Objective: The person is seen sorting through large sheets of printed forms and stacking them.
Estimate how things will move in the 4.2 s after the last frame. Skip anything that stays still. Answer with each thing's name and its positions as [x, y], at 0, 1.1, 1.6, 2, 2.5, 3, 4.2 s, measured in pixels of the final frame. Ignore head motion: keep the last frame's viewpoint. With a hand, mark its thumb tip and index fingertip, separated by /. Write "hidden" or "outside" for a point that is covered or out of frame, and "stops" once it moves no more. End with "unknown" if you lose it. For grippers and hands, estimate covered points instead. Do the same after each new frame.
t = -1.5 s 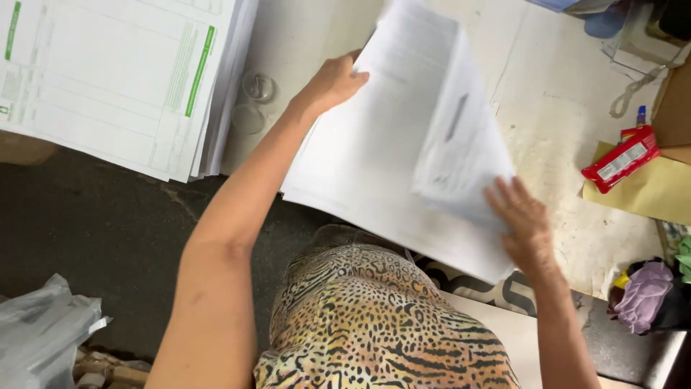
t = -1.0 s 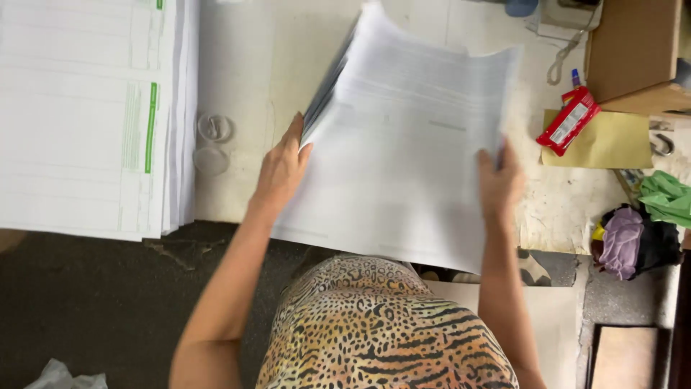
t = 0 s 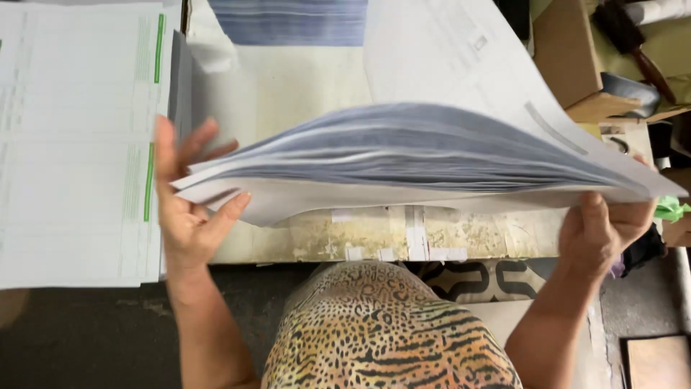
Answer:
stack of large printed forms: [416, 151] [634, 353] [667, 354] [607, 277] [439, 147] [422, 150] [478, 107]
left hand: [245, 184]/[185, 133] [512, 247]/[522, 236] [531, 226]/[546, 207] [417, 198]/[418, 174] [352, 92]/[343, 75] [364, 125]/[359, 93] [326, 113]/[314, 101]

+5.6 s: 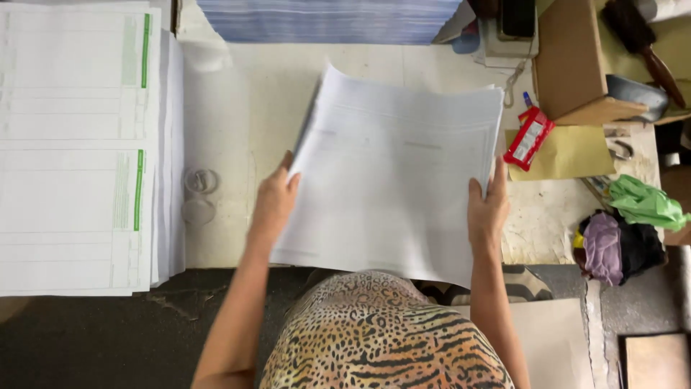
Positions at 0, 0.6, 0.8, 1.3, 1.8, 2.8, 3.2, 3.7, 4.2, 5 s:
stack of large printed forms: [391, 178] [391, 119] [391, 158] [398, 145] [415, 140] [372, 148] [348, 178] [355, 189] [369, 121] [408, 131]
left hand: [301, 173]/[292, 156] [224, 184]/[227, 200] [230, 184]/[230, 183] [241, 163]/[232, 148] [275, 46]/[269, 36] [321, 196]/[305, 159] [305, 152]/[302, 144] [327, 170]/[314, 146] [269, 173]/[268, 201] [270, 165]/[271, 163]
right hand: [461, 185]/[486, 156] [550, 178]/[546, 195] [556, 200]/[558, 196] [566, 191]/[588, 178] [505, 203]/[520, 182] [451, 194]/[434, 195] [401, 214]/[413, 178] [378, 174]/[391, 155] [448, 192]/[442, 216] [492, 185]/[496, 181]

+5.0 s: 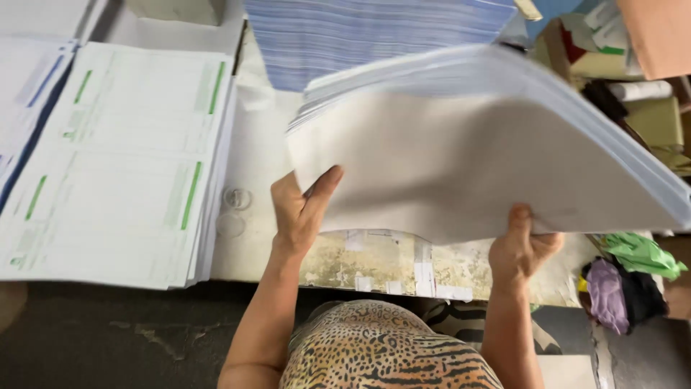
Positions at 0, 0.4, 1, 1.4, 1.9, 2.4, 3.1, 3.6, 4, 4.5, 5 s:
stack of large printed forms: [453, 151] [464, 130] [403, 184] [400, 222] [408, 231] [392, 228] [470, 139] [494, 168] [500, 173] [440, 225] [459, 230]
left hand: [338, 172]/[334, 173] [349, 165]/[343, 160] [353, 170]/[350, 137] [370, 209]/[365, 171] [363, 203]/[381, 174] [370, 189]/[363, 169] [339, 172]/[346, 163] [389, 178]/[382, 174] [404, 188]/[392, 179] [458, 272]/[484, 264] [353, 193]/[338, 170]
right hand: [523, 201]/[526, 199] [498, 193]/[498, 196] [447, 195]/[460, 176] [446, 216]/[462, 185] [452, 195]/[471, 178] [422, 210]/[436, 188] [544, 221]/[537, 218] [560, 213]/[565, 210] [545, 212]/[557, 198] [562, 234]/[530, 222] [568, 248]/[565, 229]

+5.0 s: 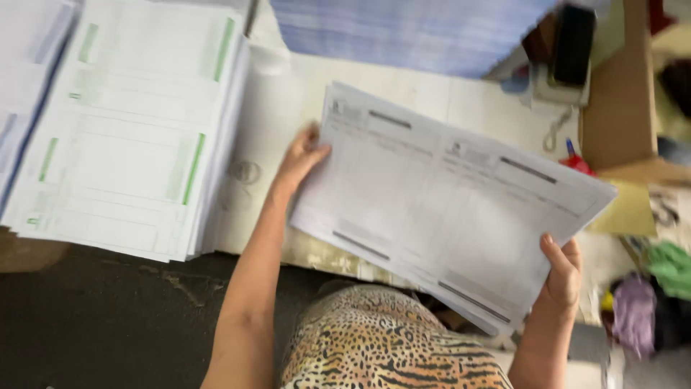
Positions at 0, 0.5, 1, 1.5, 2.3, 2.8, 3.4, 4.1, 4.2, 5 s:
stack of large printed forms: [432, 205] [399, 217] [422, 179] [393, 221] [408, 210] [399, 207] [400, 202] [349, 215] [351, 206] [380, 179]
left hand: [330, 151]/[319, 126] [347, 178]/[327, 151] [268, 158]/[277, 156] [250, 174]/[237, 138] [292, 171]/[294, 153] [254, 174]/[245, 135] [286, 168]/[289, 159] [313, 179]/[304, 148] [306, 172]/[294, 143] [235, 170]/[235, 162]
right hand: [542, 241]/[546, 221] [463, 224]/[487, 212] [556, 257]/[561, 245] [543, 270]/[572, 257] [524, 268]/[548, 259] [518, 259]/[531, 253] [492, 244]/[507, 228] [415, 258]/[388, 229] [424, 237]/[422, 209] [498, 242]/[509, 234]

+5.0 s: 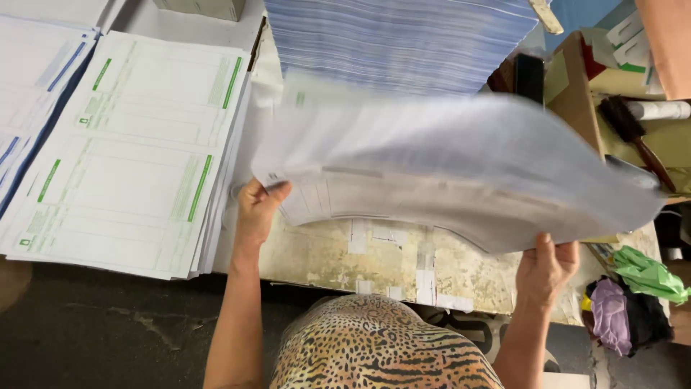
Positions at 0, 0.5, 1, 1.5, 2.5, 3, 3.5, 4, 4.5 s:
stack of large printed forms: [432, 184] [421, 215] [427, 191] [422, 177] [402, 207] [388, 220] [389, 238] [482, 142] [457, 161]
left hand: [291, 187]/[290, 180] [306, 195]/[297, 169] [310, 176]/[304, 147] [351, 245]/[349, 231] [336, 248]/[345, 244] [349, 222]/[330, 199] [367, 185]/[366, 164] [365, 171]/[373, 147] [357, 176]/[351, 152]
right hand: [543, 232]/[552, 223] [532, 231]/[552, 213] [534, 219]/[547, 209] [475, 103]/[489, 83] [438, 265]/[458, 243] [431, 245]/[443, 213] [427, 197]/[433, 179] [534, 211]/[533, 205] [514, 206]/[520, 202]

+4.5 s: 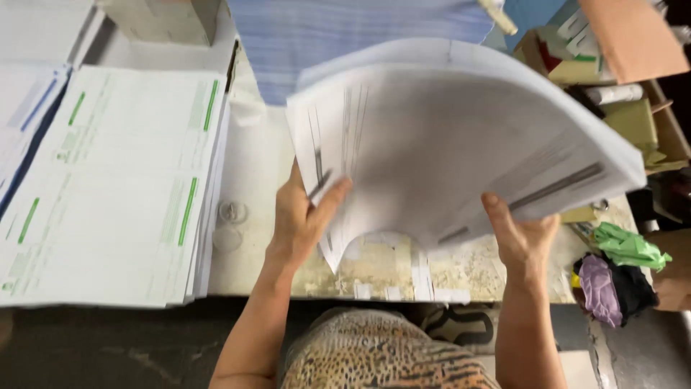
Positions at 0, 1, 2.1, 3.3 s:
stack of large printed forms: [437, 151] [422, 218] [428, 233] [381, 201]
left hand: [341, 177]/[333, 155] [330, 208]/[311, 193] [340, 201]/[329, 202] [262, 197]/[257, 180]
right hand: [499, 189]/[504, 185] [479, 257]/[475, 250] [511, 224]/[507, 222] [487, 212]/[498, 199]

